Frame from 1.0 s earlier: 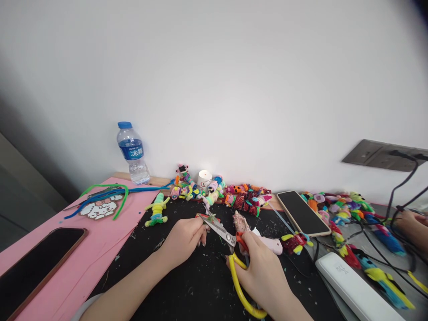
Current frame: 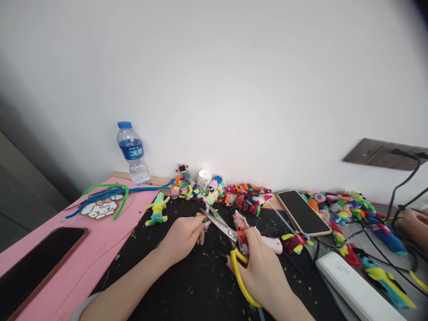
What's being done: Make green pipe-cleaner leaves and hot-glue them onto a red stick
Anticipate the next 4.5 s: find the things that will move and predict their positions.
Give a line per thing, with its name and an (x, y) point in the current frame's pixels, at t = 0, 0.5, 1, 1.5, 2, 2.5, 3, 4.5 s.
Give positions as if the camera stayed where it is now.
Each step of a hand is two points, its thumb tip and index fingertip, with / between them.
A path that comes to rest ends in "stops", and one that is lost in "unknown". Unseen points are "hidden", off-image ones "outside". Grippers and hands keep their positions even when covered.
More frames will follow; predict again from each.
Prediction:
scissors with red and yellow handles: (235, 238) (229, 243) (230, 244) (230, 244) (229, 244) (230, 245) (223, 241) (191, 244)
dark green zigzag pipe cleaner: (208, 218) (207, 221) (207, 221) (207, 221) (207, 221) (205, 222) (192, 205) (228, 229)
left hand: (203, 223)/(202, 239) (200, 228)/(200, 247) (200, 228)/(199, 245) (200, 229)/(199, 245) (202, 229)/(200, 245) (203, 227)/(200, 245) (191, 209)/(197, 204) (217, 230)/(220, 223)
right hand: (235, 256)/(241, 246) (233, 257)/(234, 248) (235, 257)/(236, 250) (235, 258)/(236, 250) (236, 259)/(237, 255) (233, 256)/(239, 261) (231, 254)/(231, 242) (246, 231)/(244, 240)

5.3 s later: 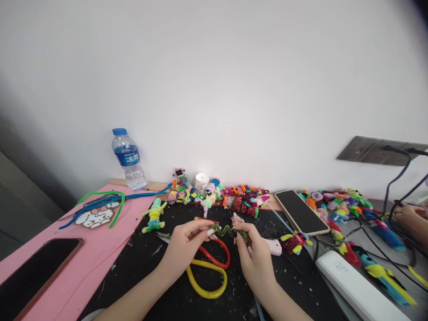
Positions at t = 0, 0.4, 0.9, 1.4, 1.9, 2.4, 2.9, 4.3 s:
scissors with red and yellow handles: (188, 249) (188, 249) (189, 248) (196, 256) (199, 250) (218, 244) stops
dark green zigzag pipe cleaner: (225, 231) (222, 241) (197, 199) (195, 196) (173, 186) (195, 198) (201, 204) (207, 209)
left hand: (212, 230)/(216, 226) (218, 243)/(218, 239) (186, 205)/(186, 201) (184, 202)/(182, 197) (165, 191)/(163, 189) (187, 203)/(184, 204) (194, 207)/(190, 209) (199, 214)/(195, 216)
right hand: (239, 235)/(233, 232) (228, 241)/(222, 240) (219, 263)/(211, 248) (224, 290)/(217, 273) (216, 294)/(215, 281) (227, 247)/(214, 272) (227, 242)/(219, 277) (229, 241)/(220, 273)

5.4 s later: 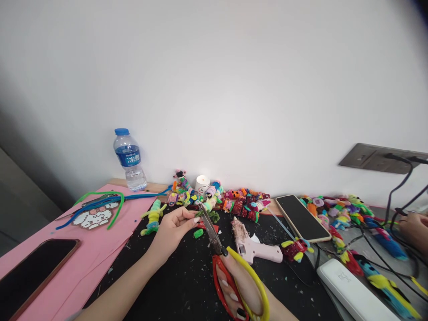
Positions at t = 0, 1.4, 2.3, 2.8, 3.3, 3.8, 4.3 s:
dark green zigzag pipe cleaner: (210, 216) (209, 219) (197, 204) (198, 206) (201, 208) (198, 207) (201, 213)
left hand: (199, 219)/(194, 222) (200, 220)/(195, 221) (191, 214)/(188, 214) (189, 224)/(193, 225) (195, 214)/(194, 207) (190, 211)/(189, 206) (193, 214)/(192, 213)
right hand: (224, 250)/(224, 283) (224, 248)/(222, 282) (232, 245)/(225, 278) unknown

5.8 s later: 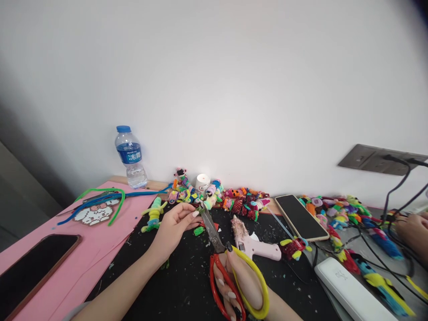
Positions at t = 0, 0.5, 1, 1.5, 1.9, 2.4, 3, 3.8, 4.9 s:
dark green zigzag pipe cleaner: (203, 212) (203, 212) (204, 214) (205, 216) (204, 217) (196, 201) (195, 208) stops
small green pipe-cleaner leaf: hidden hidden hidden hidden hidden (180, 211) (191, 239) stops
left hand: (198, 212)/(194, 212) (197, 213)/(195, 213) (201, 217)/(199, 218) (201, 218)/(198, 220) (201, 218)/(198, 220) (185, 213)/(191, 209) (190, 206)/(187, 203) (192, 206)/(186, 210) (190, 206)/(187, 206)
right hand: (230, 244)/(219, 280) (233, 249)/(221, 280) (233, 246)/(220, 278) (229, 244)/(222, 280) (231, 241)/(227, 279) (235, 239)/(227, 278) (230, 249)/(222, 278) (231, 249)/(218, 277) (227, 252)/(218, 283)

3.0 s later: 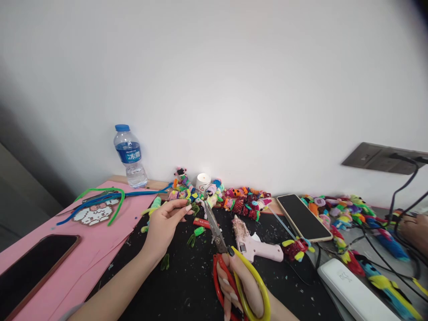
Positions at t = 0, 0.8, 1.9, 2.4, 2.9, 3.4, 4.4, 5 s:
dark green zigzag pipe cleaner: (195, 208) (197, 206) (198, 205) (199, 208) (200, 207) (200, 210) (201, 212) (202, 214)
left hand: (190, 206)/(187, 203) (193, 206)/(186, 211) (190, 206)/(187, 206) (192, 208)/(188, 210) (196, 212)/(193, 214) (198, 212)/(194, 215) (200, 216)/(196, 218) (200, 217)/(196, 218)

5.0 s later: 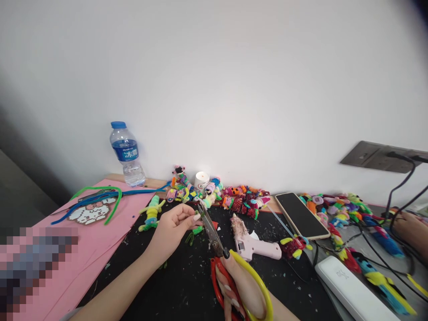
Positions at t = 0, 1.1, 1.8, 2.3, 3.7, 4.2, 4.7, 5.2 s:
dark green zigzag pipe cleaner: (200, 212) (196, 207) (194, 209) (194, 203) (198, 209) (200, 207) (199, 210) (202, 213)
left hand: (199, 215)/(195, 217) (192, 210)/(190, 202) (193, 208)/(189, 210) (190, 209)/(187, 210) (194, 214)/(194, 216) (196, 211)/(192, 209) (193, 213)/(195, 211) (194, 215)/(198, 217)
right hand: (225, 248)/(224, 285) (232, 244)/(226, 280) (234, 252)/(221, 277) (230, 255)/(218, 283) (224, 254)/(217, 285) (228, 252)/(218, 285) (228, 252)/(219, 284) (231, 250)/(220, 282)

